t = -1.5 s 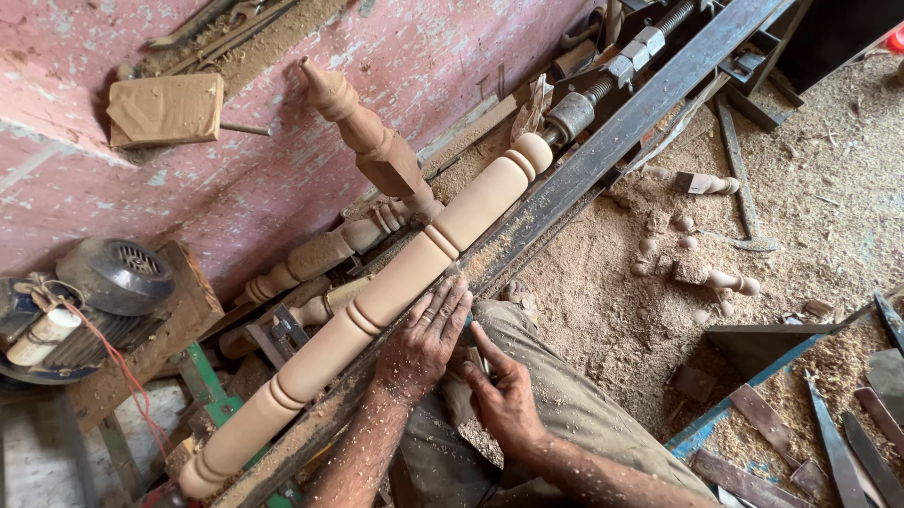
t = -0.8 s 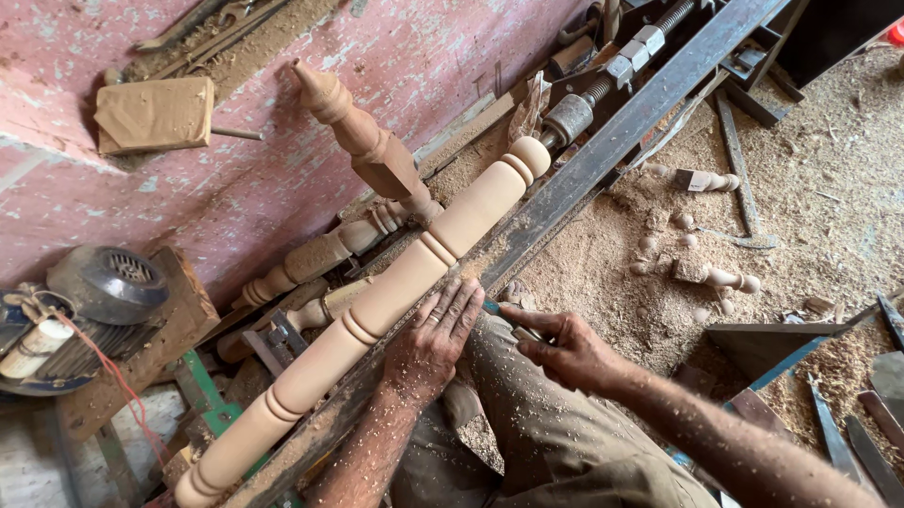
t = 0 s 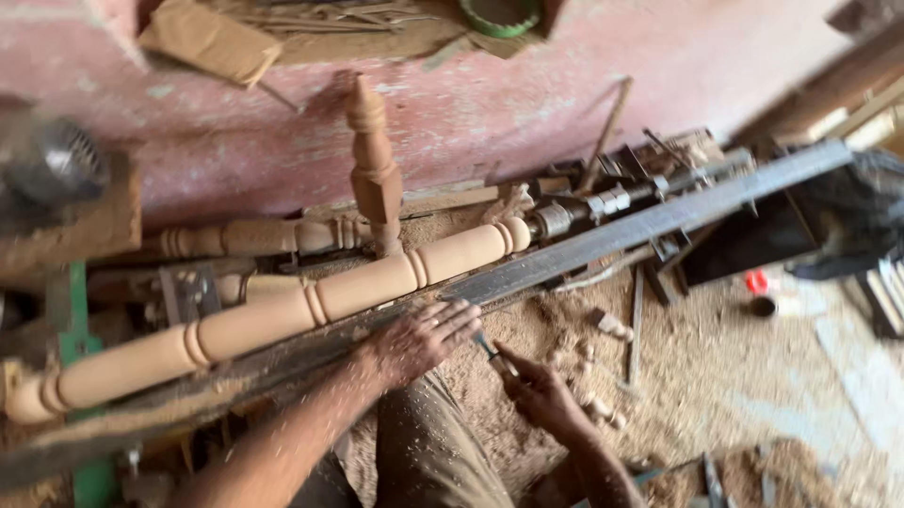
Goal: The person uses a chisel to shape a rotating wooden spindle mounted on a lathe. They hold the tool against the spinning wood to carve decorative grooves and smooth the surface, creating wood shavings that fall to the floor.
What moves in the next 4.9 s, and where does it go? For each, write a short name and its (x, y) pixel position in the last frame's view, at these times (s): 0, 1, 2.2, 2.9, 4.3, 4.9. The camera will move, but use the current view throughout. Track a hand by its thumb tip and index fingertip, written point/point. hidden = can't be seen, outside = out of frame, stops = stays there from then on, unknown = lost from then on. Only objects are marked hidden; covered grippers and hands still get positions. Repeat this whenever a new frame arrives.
wooden-handled chisel with teal band: (487, 347) (495, 351) (563, 319) (557, 317) (536, 326) (528, 334)
left hand: (448, 328)/(478, 317) (468, 339)/(473, 327) (522, 313)/(560, 299) (543, 313)/(545, 299) (515, 323)/(515, 308) (503, 330)/(503, 315)
right hand: (506, 378)/(501, 346) (510, 372)/(498, 346) (578, 337)/(565, 317) (574, 339)/(561, 317) (557, 347)/(545, 322) (546, 352)/(534, 326)

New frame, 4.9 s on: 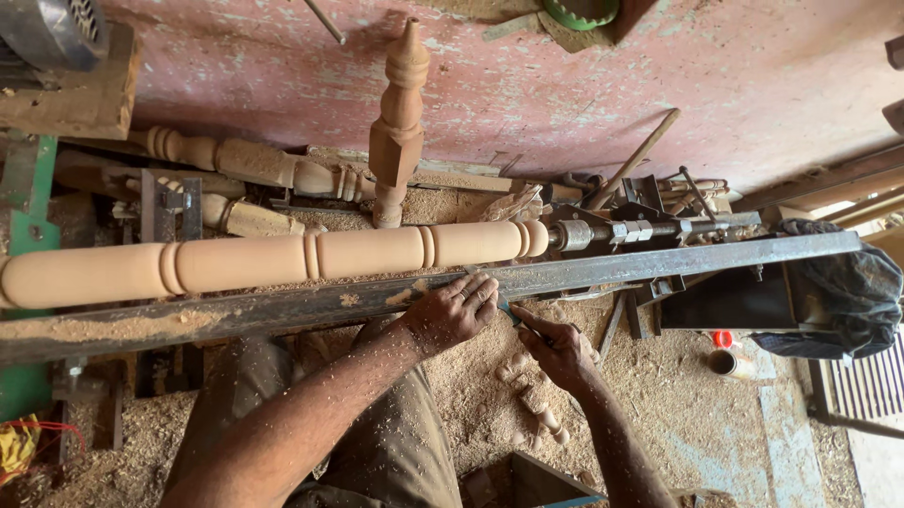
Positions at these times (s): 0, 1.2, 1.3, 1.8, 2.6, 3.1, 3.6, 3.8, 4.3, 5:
wooden-handled chisel with teal band: (508, 312) (482, 316) (478, 317) (444, 326) (460, 301) (463, 304) (458, 299) (451, 301) (432, 299) (410, 303)
left hand: (486, 303)/(489, 288) (460, 302)/(462, 291) (458, 303)/(460, 290) (423, 309)/(430, 300) (417, 295)/(447, 275) (416, 297)/(448, 285) (417, 291)/(436, 277) (414, 289)/(425, 272) (396, 289)/(406, 272) (370, 292)/(378, 272)
right hand: (522, 333)/(515, 305) (494, 339)/(491, 311) (488, 339)/(485, 313) (436, 363)/(453, 331) (473, 321)/(466, 293) (482, 327)/(473, 301) (475, 320)/(466, 296) (465, 316)/(456, 291) (447, 315)/(440, 288) (424, 316)/(417, 291)

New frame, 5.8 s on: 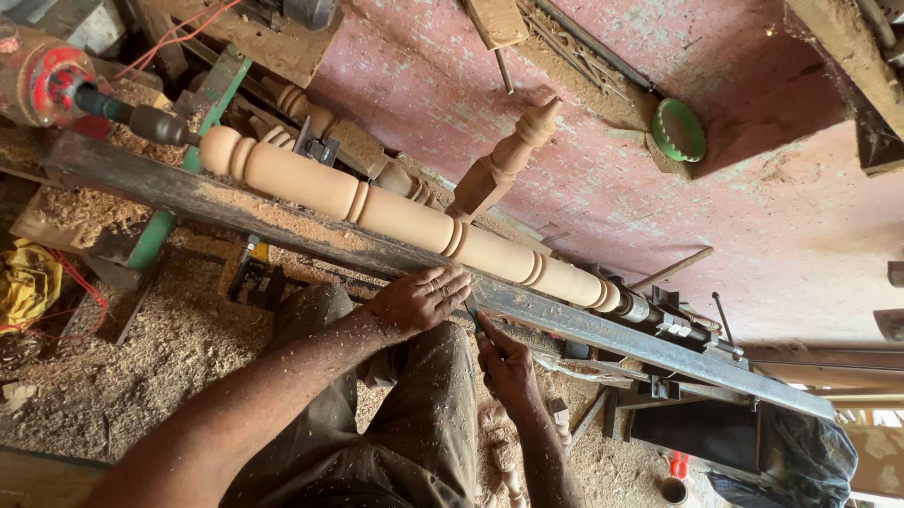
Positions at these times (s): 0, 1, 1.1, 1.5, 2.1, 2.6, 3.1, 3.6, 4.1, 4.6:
wooden-handled chisel with teal band: (477, 322) (454, 317) (451, 317) (443, 318) (432, 311) (426, 310) (429, 311) (430, 305) (427, 303) (418, 304)
left hand: (452, 303)/(468, 284) (424, 292)/(444, 278) (423, 294)/(441, 278) (412, 292)/(432, 281) (402, 293)/(422, 276) (398, 291)/(417, 273) (403, 289)/(419, 272) (406, 288)/(421, 267) (402, 287)/(414, 263) (391, 281)/(406, 261)
right hand: (482, 340)/(480, 316) (454, 332)/(455, 308) (452, 332)/(453, 307) (445, 338)/(446, 311) (432, 334)/(434, 307) (429, 332)/(428, 306) (432, 331)/(434, 305) (435, 325)/(436, 299) (431, 320)/(434, 296) (422, 318)/(426, 294)

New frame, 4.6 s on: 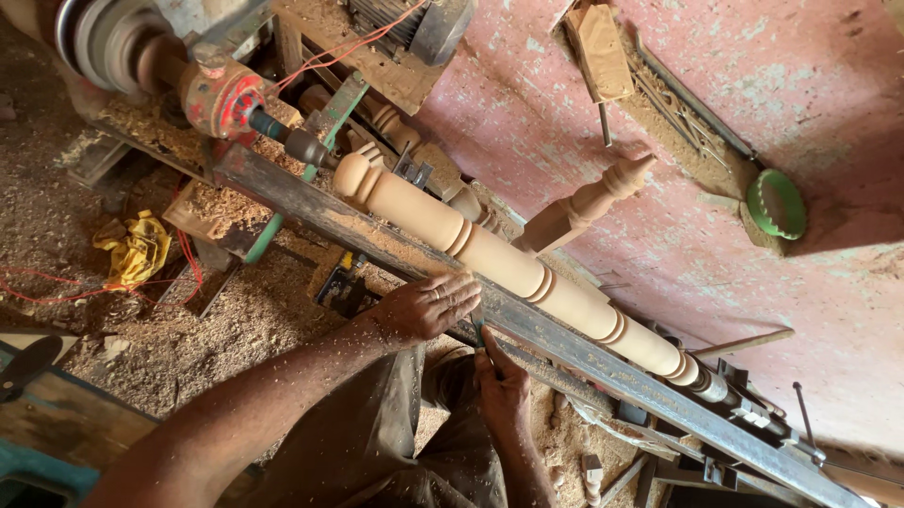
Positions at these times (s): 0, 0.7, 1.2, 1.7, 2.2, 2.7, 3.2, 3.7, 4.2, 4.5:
wooden-handled chisel with teal band: (479, 339) (469, 334) (454, 339) (448, 323) (438, 328) (431, 323) (429, 319) (431, 313) (426, 315) (422, 313)
left hand: (459, 312)/(478, 296) (454, 310)/(470, 290) (431, 307)/(455, 293) (413, 302)/(446, 288) (408, 301)/(440, 286) (406, 296)/(432, 282) (404, 294)/(432, 276) (408, 295)/(434, 272) (401, 287)/(426, 262) (394, 287)/(420, 261)
right hand: (479, 353)/(486, 330) (471, 354)/(477, 330) (450, 362)/(464, 331) (449, 357)/(455, 322) (437, 355)/(445, 322) (427, 350)/(438, 316) (424, 347)/(437, 313) (429, 342)/(438, 309) (423, 334)/(432, 299) (418, 331)/(426, 295)

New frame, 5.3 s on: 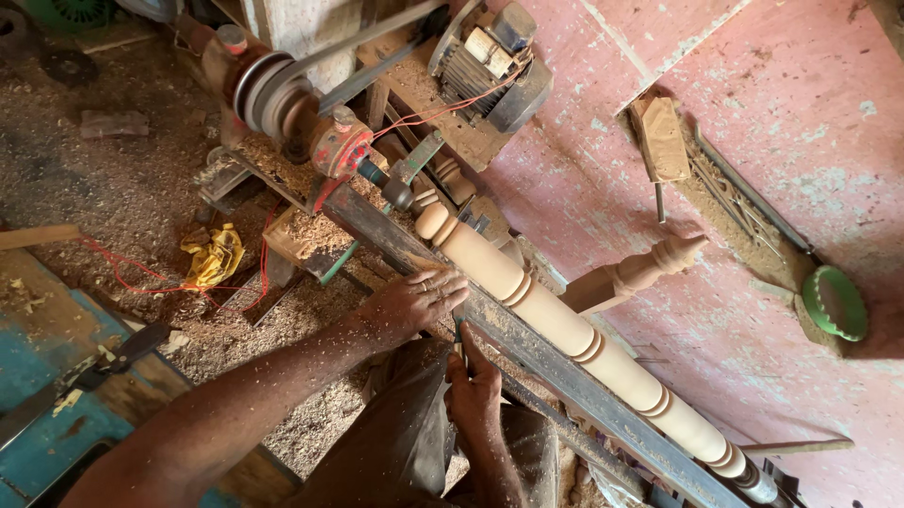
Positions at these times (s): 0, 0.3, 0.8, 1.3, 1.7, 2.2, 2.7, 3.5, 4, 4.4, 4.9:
wooden-handled chisel with teal band: (459, 340) (453, 334) (447, 328) (439, 322) (435, 322) (430, 324) (386, 341) (394, 296) (388, 294) (384, 292) (389, 299)
left hand: (436, 307)/(466, 287) (433, 308)/(462, 283) (428, 303)/(456, 279) (433, 301)/(450, 274) (420, 307)/(444, 275) (288, 331)/(283, 302) (255, 371)/(252, 359) (378, 269)/(416, 260) (386, 260)/(418, 256) stops
right hand: (452, 354)/(463, 325) (448, 350)/(457, 319) (441, 345)/(451, 314) (432, 341)/(444, 310) (425, 343)/(440, 310) (429, 371)/(441, 333) (405, 383)/(413, 348) (358, 319)/(398, 300) (356, 309)/(395, 294) (352, 306)/(391, 294) (361, 319)/(397, 300)

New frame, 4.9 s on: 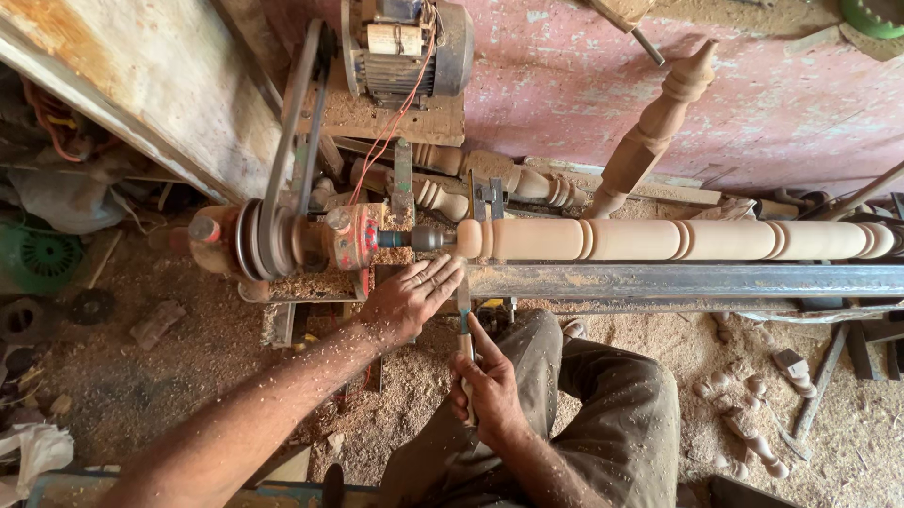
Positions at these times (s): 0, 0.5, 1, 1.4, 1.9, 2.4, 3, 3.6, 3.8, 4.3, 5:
wooden-handled chisel with teal band: (465, 323) (468, 320) (477, 319) (494, 318) (471, 323) (537, 345) hidden hidden hidden hidden hidden
dark pointed flat steel chisel: hidden hidden hidden hidden hidden hidden outside outside outside (461, 231) (461, 221)
left hand: (436, 289)/(460, 266) (429, 289)/(460, 266) (429, 289)/(459, 266) (437, 301)/(471, 286) (445, 301)/(477, 284) (541, 361)/(575, 339) (574, 413)/(602, 399) outside outside (477, 174)/(456, 179) (492, 180)/(484, 182)
right hand: (457, 358)/(471, 317) (464, 357)/(474, 315) (480, 353)/(483, 311) (506, 344)/(499, 309) (462, 346)/(485, 304) (542, 390)/(544, 348) outside outside (824, 477)/(842, 443) (455, 237)/(441, 219) (477, 235)/(457, 214)

